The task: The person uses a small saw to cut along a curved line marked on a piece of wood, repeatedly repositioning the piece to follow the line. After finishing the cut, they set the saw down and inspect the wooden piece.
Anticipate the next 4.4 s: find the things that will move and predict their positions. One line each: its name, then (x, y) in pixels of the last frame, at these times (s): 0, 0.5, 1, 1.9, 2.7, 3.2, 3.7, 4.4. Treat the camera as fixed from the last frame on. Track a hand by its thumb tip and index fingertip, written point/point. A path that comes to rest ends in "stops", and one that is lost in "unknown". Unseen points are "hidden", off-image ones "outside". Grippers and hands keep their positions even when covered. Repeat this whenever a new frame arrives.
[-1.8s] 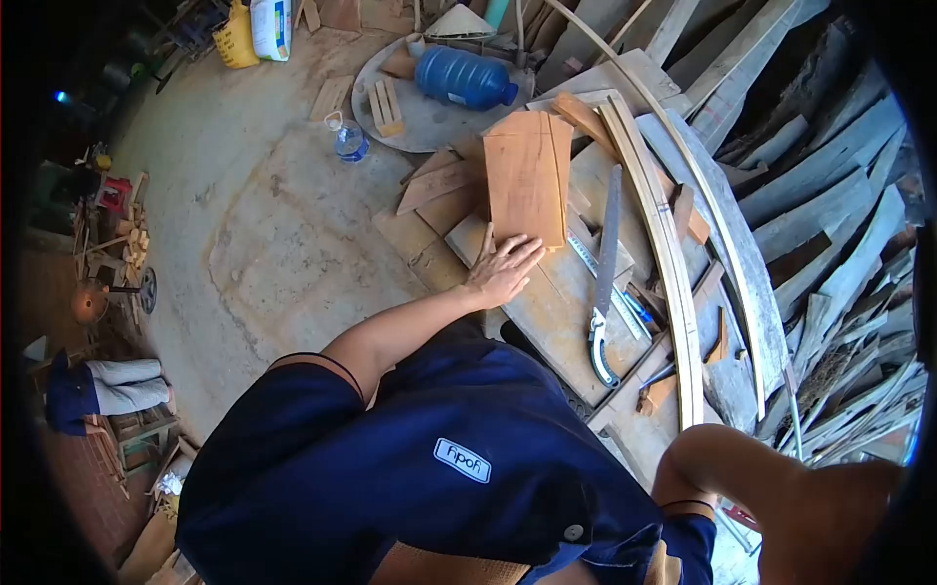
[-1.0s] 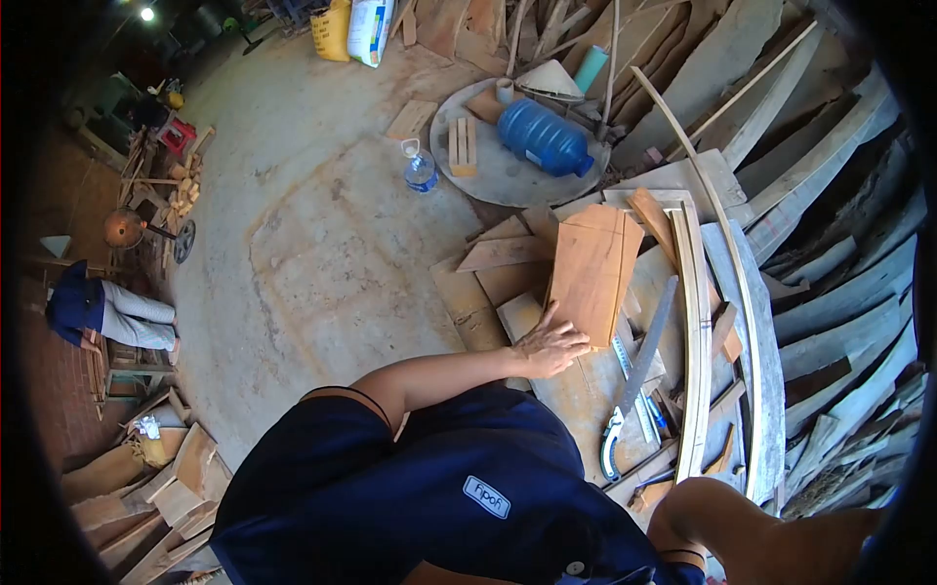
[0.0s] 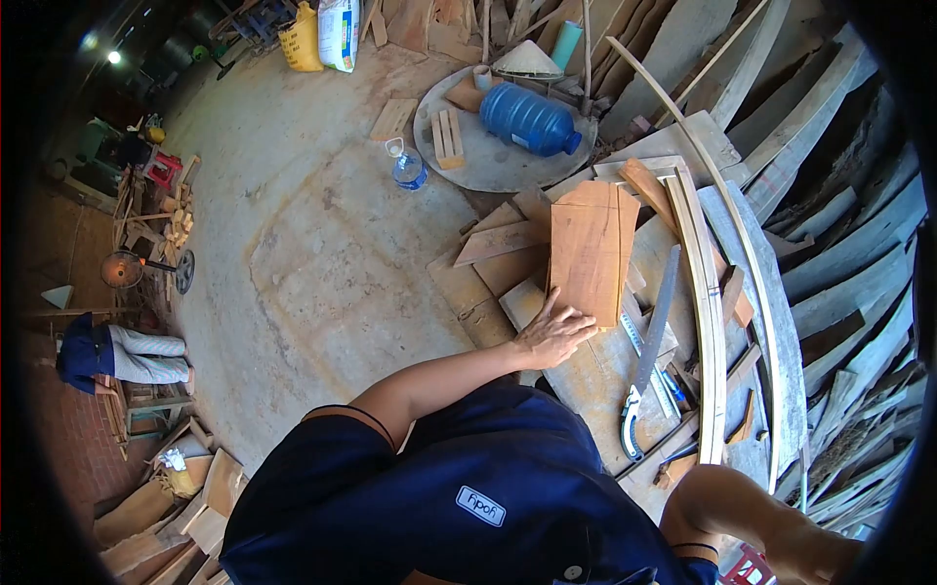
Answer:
orange-brown wooden piece with marked lines: (590, 253) (590, 253) (592, 247) (590, 247) (590, 250) (581, 248) (574, 238) (573, 268)
left hand: (575, 349)/(593, 327) (595, 321)/(602, 300) (587, 316)/(601, 287) (588, 317)/(602, 287) (578, 241)/(566, 239) (583, 245)/(580, 225) (574, 221)/(568, 204) (554, 261)/(530, 245)

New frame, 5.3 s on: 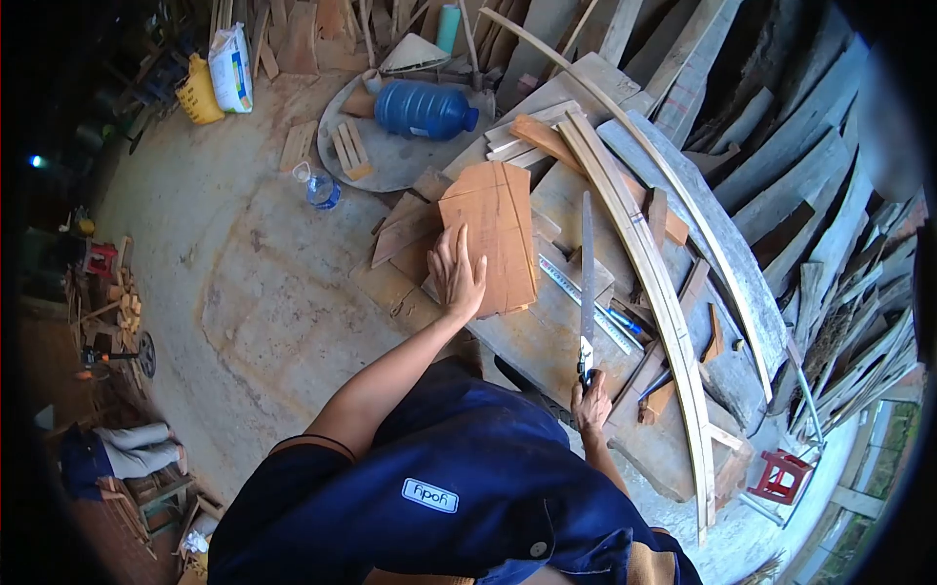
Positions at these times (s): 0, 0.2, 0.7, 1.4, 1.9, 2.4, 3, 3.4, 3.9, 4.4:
small hand saw with blue-black handle: (587, 300) (605, 319) (607, 420) (587, 520) (583, 412) (581, 400) (571, 369) (576, 309) (577, 302) (570, 314)
left hand: (482, 258)/(459, 225) (495, 277)/(480, 242) (511, 313)/(502, 276) (516, 309)/(502, 275) (512, 255)/(502, 226) (512, 251)/(501, 222) (510, 239)/(498, 210) stops
right hand: (577, 384)/(591, 376) (576, 376)/(588, 376) (579, 390)/(586, 386) (565, 428)/(573, 419) (559, 431)/(565, 424) (566, 437)/(571, 431) (562, 429)/(564, 431) (545, 340)/(550, 346) (542, 324)/(546, 332) (549, 372)/(556, 377)

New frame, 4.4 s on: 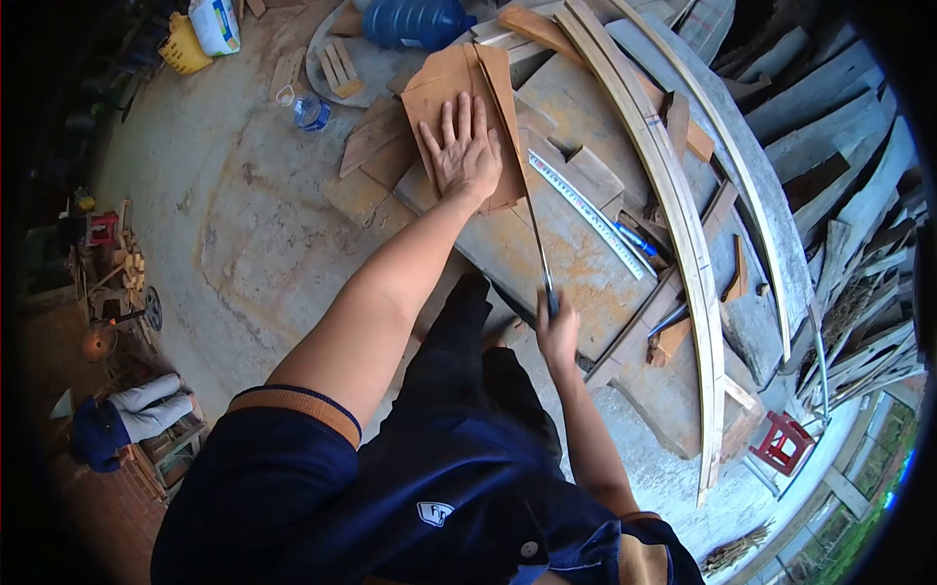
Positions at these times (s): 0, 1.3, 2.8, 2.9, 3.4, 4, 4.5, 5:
small hand saw with blue-black handle: (526, 190) (508, 136) (517, 137) (534, 192) (507, 128) (533, 216) (539, 241) (535, 213)
right hand: (540, 295)/(549, 300) (529, 227)/(539, 236) (533, 234)/(543, 249) (547, 297)/(553, 307) (528, 216)/(537, 225) (548, 317)/(556, 319) (550, 335)/(557, 338) (551, 314)/(558, 316)

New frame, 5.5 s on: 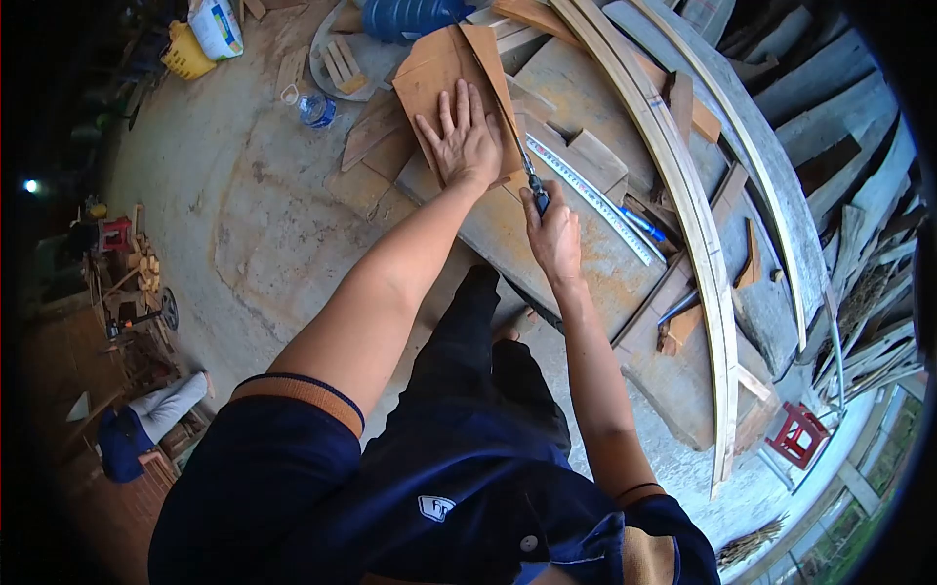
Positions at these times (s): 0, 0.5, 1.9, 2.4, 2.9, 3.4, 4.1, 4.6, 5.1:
small hand saw with blue-black handle: (502, 108) (529, 175) (506, 132) (526, 171) (551, 278) (544, 225) (539, 225) (525, 165) (501, 119)
right hand: (527, 196)/(541, 195) (552, 273)/(559, 274) (545, 243)/(556, 252) (553, 273)/(561, 276) (570, 394)/(577, 386) (564, 326)/(571, 325) (560, 335)/(568, 332) (546, 263)/(556, 263) (545, 221)/(553, 225)

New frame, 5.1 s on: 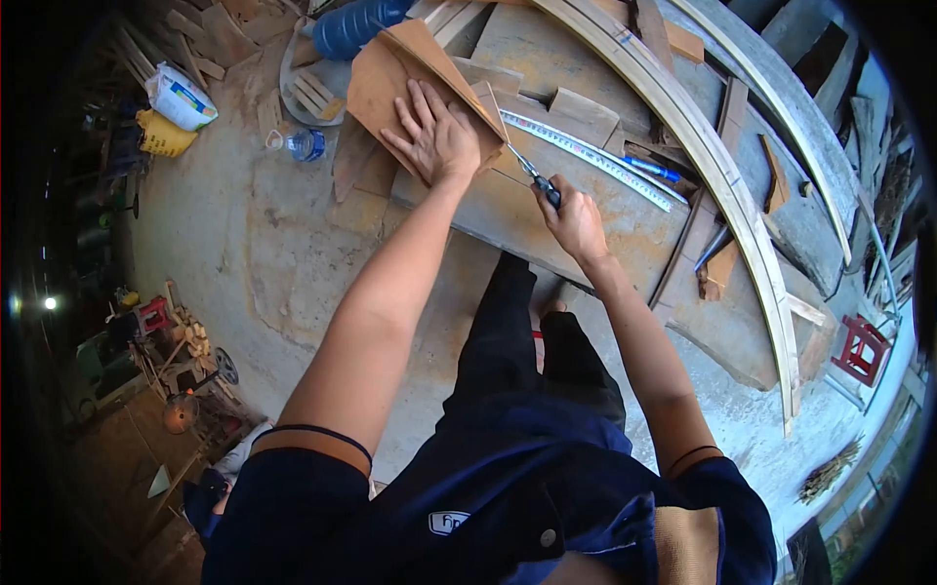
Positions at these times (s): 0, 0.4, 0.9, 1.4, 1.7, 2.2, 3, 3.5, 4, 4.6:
small hand saw with blue-black handle: (466, 107) (533, 177) (471, 106) (525, 182) (480, 111) (466, 92) (532, 167) (477, 95) (493, 104) (514, 131)
right hand: (543, 197)/(554, 198) (582, 266)/(590, 263) (522, 193)/(535, 197) (568, 279)/(577, 276) (532, 206)/(541, 205) (515, 178)/(530, 182) (566, 272)/(575, 276) (522, 190)/(535, 191) (534, 208)/(546, 215) (546, 234)/(556, 236)

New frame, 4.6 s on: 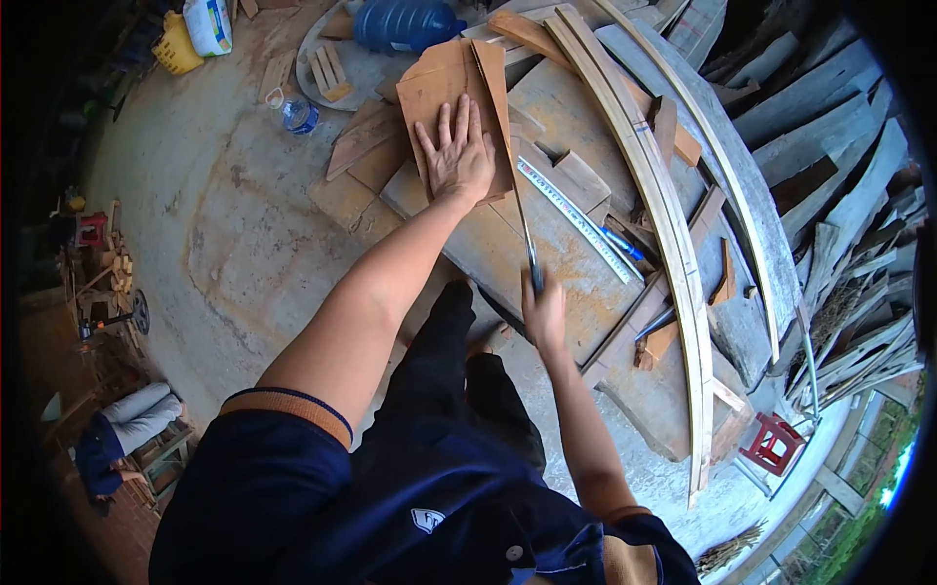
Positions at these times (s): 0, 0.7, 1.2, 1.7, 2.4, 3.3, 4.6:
orange-brown wooden piece with marked lines: (457, 117) (457, 116) (459, 114) (456, 114) (466, 138) (491, 134) (475, 143)
small hand saw with blue-black handle: (512, 174) (498, 126) (547, 289) (596, 206) stops
left hand: (487, 136)/(471, 102) (485, 136)/(471, 101) (484, 135)/(471, 102) (474, 140)/(454, 104) (421, 103)/(420, 117) (467, 107)/(442, 90) (436, 132)/(414, 113)
right hand: (525, 271)/(532, 277) (514, 218)/(522, 228) (561, 405)/(565, 409) (598, 301)/(617, 287) (555, 156)/(557, 151) (570, 85)/(554, 120) (512, 208)/(508, 225)

